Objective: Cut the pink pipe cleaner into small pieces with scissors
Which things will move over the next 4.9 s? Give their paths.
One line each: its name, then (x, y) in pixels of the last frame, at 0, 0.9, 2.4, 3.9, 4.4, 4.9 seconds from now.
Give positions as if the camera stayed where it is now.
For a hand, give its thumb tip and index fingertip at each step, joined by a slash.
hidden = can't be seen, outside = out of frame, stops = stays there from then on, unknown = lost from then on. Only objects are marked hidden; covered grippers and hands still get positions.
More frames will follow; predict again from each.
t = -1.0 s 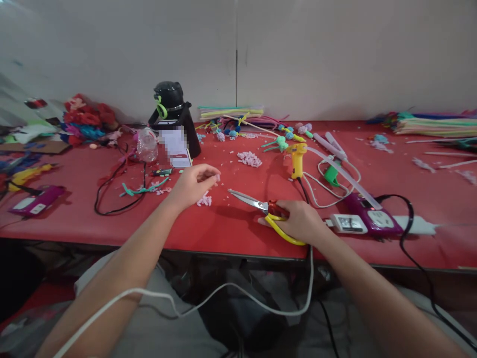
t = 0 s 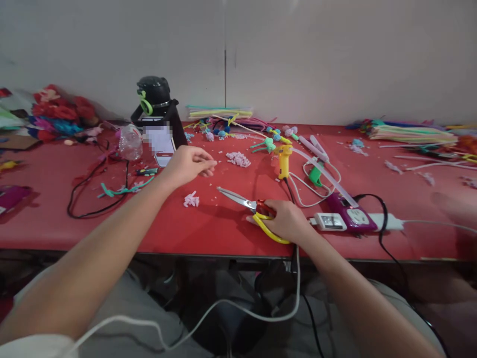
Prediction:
scissors with yellow and red handles: (253, 206) (257, 188) (267, 185) (251, 211) stops
short pink pipe cleaner piece: (217, 162) (237, 209) (223, 204) (210, 196) stops
left hand: (217, 163)/(214, 165) (241, 208)/(231, 206) (222, 204)/(221, 211) (207, 192)/(206, 207) stops
right hand: (249, 218)/(271, 219) (235, 206)/(253, 210) (244, 199)/(259, 210) (244, 222)/(272, 221) stops

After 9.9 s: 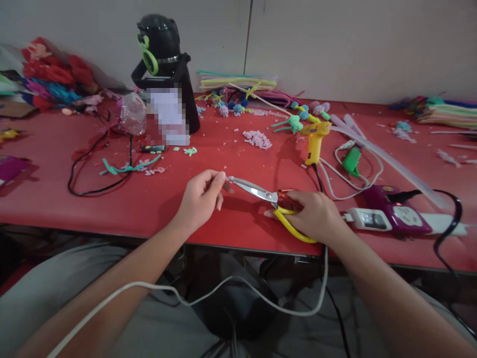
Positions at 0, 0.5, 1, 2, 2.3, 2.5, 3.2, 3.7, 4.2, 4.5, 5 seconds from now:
left hand: (225, 174)/(227, 186) (222, 172)/(223, 188) (220, 173)/(218, 194) (225, 175)/(222, 198) (224, 175)/(220, 196) (222, 175)/(218, 194) (225, 175)/(220, 195) (224, 175)/(221, 195) (225, 174)/(222, 194) (224, 173)/(222, 192) (219, 175)/(212, 194)

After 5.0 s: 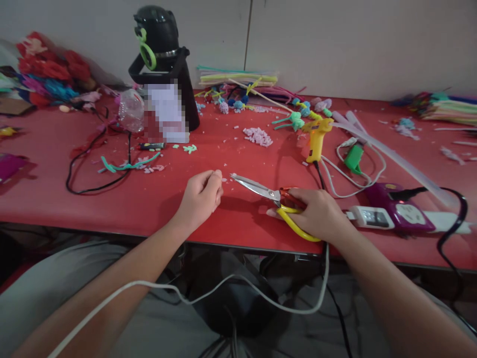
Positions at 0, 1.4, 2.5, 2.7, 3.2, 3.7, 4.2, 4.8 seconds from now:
scissors with yellow and red handles: (277, 197) (275, 197) (272, 194) (270, 196) (269, 194) (269, 194) (274, 191) (264, 186)
short pink pipe cleaner piece: hidden hidden hidden hidden (245, 134) (244, 130) (213, 162) (248, 200)
left hand: (219, 173)/(212, 192) (225, 172)/(219, 193) (203, 147)/(197, 155) (217, 139)/(215, 142) (242, 137)/(242, 135) (242, 132)/(241, 133) (215, 163)/(210, 168) (245, 199)/(244, 206)
right hand: (268, 211)/(299, 211) (268, 207)/(298, 211) (267, 205)/(294, 209) (265, 206)/(288, 208) (263, 203)/(289, 209) (264, 203)/(290, 209) (268, 205)/(294, 209) (248, 199)/(263, 213)

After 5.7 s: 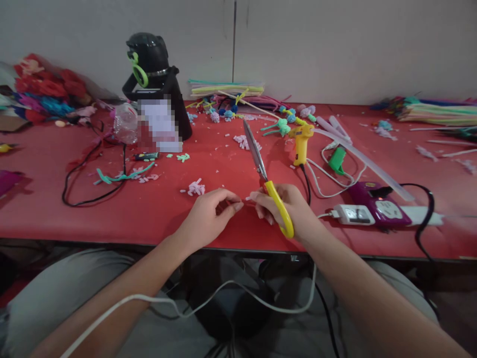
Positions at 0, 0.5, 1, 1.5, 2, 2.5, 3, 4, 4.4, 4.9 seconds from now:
scissors with yellow and red handles: (265, 179) (260, 184) (259, 186) (267, 197) (265, 200) stops
short pink pipe cleaner piece: (247, 199) (246, 201) (239, 196) (218, 185) stops
left hand: (240, 203)/(239, 206) (242, 203)/(241, 206) (236, 196)/(235, 201) (216, 183)/(214, 194) stops
right hand: (247, 195)/(259, 213) (244, 198)/(255, 214) (244, 197)/(260, 209) (260, 211)/(285, 211) stops

